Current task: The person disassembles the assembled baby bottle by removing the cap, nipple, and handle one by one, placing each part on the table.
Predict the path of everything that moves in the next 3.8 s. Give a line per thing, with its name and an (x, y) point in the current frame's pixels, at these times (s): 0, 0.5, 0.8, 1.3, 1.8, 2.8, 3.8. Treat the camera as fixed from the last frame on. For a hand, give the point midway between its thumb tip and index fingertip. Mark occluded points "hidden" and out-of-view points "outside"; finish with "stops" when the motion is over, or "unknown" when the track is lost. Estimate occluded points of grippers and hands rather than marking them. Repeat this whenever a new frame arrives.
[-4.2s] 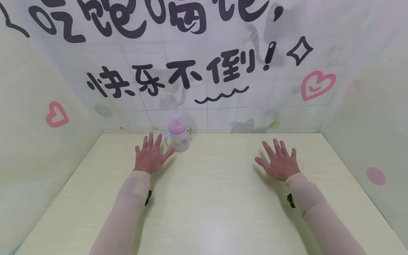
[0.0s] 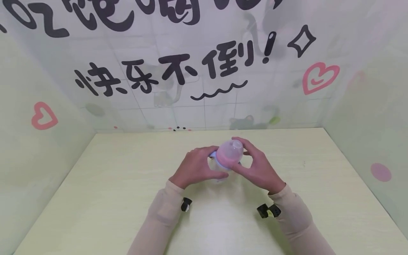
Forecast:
clear baby bottle body: (219, 168) (220, 168) (219, 168) (219, 167) (217, 166) (212, 163) (210, 159)
clear dome bottle cap: (233, 149) (234, 150) (233, 149) (233, 150) (237, 146) (248, 144) (237, 166)
pink nipple ring with straw: (228, 155) (229, 155) (229, 155) (228, 155) (227, 154) (218, 146) (213, 143)
light blue bottle handle ring: (222, 164) (223, 164) (222, 163) (222, 163) (221, 162) (217, 157) (212, 153)
left hand: (219, 164) (220, 164) (220, 164) (220, 163) (218, 161) (210, 155) (205, 151)
right hand: (224, 152) (225, 152) (225, 152) (225, 151) (229, 147) (242, 144) (231, 164)

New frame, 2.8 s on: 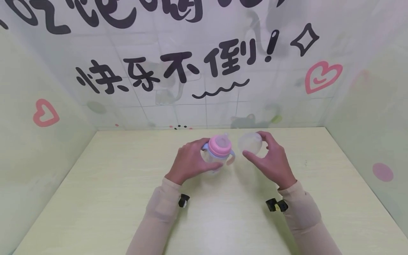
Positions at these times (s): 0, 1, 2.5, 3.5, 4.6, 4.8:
clear dome bottle cap: (250, 143) (238, 165) (237, 170) (238, 174) hidden hidden
pink nipple ring with straw: (220, 145) (215, 141) (217, 143) (231, 149) stops
light blue bottle handle ring: (218, 156) (214, 152) (215, 154) (224, 159) stops
left hand: (211, 154) (207, 150) (209, 151) (220, 157) stops
right hand: (244, 143) (232, 163) (231, 163) (227, 150) (229, 147) (229, 147)

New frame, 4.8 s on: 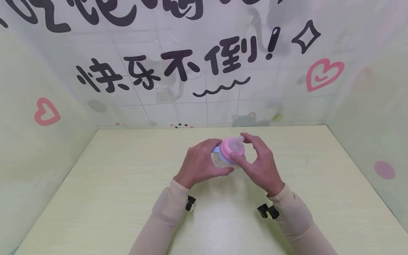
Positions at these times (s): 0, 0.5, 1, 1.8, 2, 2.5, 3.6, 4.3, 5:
pink nipple ring with straw: (233, 149) (234, 149) (235, 150) (236, 152) (236, 151) (236, 150) (237, 152) (244, 148) (253, 144)
light blue bottle handle ring: (226, 159) (225, 158) (227, 161) (228, 162) (227, 161) (226, 159) (229, 163) (230, 163) (234, 162)
right hand: (230, 145) (227, 149) (227, 150) (229, 149) (230, 147) (228, 151) (229, 151) (235, 147) (244, 143)

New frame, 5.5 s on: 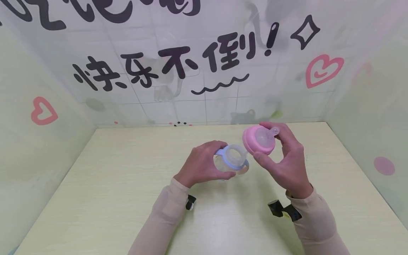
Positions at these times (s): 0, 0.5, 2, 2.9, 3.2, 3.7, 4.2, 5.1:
clear baby bottle body: (226, 161) (226, 161) (219, 155) stops
pink nipple ring with straw: (259, 140) (270, 139) (258, 146) (254, 148) (256, 148) (255, 153) (254, 159) (253, 162)
light blue bottle handle ring: (233, 161) (233, 161) (225, 152) stops
left hand: (225, 161) (225, 161) (217, 155) stops
right hand: (252, 138) (264, 137) (249, 146) (246, 147) (249, 145) (248, 151) (249, 156) (248, 159)

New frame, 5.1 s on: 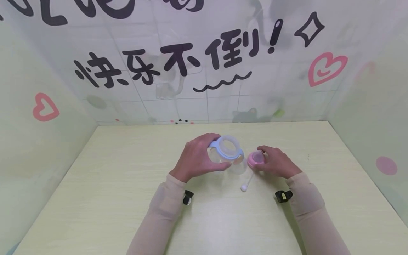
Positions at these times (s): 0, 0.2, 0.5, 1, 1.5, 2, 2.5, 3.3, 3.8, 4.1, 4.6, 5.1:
light blue bottle handle ring: (228, 150) (228, 150) (228, 149) (228, 150) (229, 150) (229, 150) (230, 148) (242, 136) (253, 126) (255, 129) (257, 136) (257, 140)
right hand: (249, 157) (249, 153) (243, 150) (236, 153) (233, 154) (234, 155) (237, 152) (248, 140) (258, 134) (261, 136) (263, 139) (263, 142)

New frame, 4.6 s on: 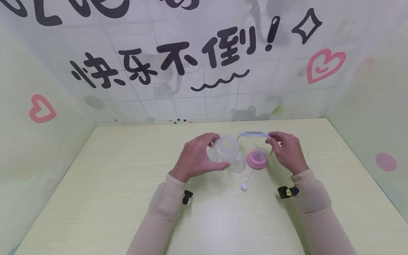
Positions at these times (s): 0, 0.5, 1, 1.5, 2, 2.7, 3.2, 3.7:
light blue bottle handle ring: (255, 135) (255, 138) (255, 140) stops
right hand: (261, 137) (262, 140) (262, 144) (263, 146) (263, 146) (240, 138) (224, 146) unknown

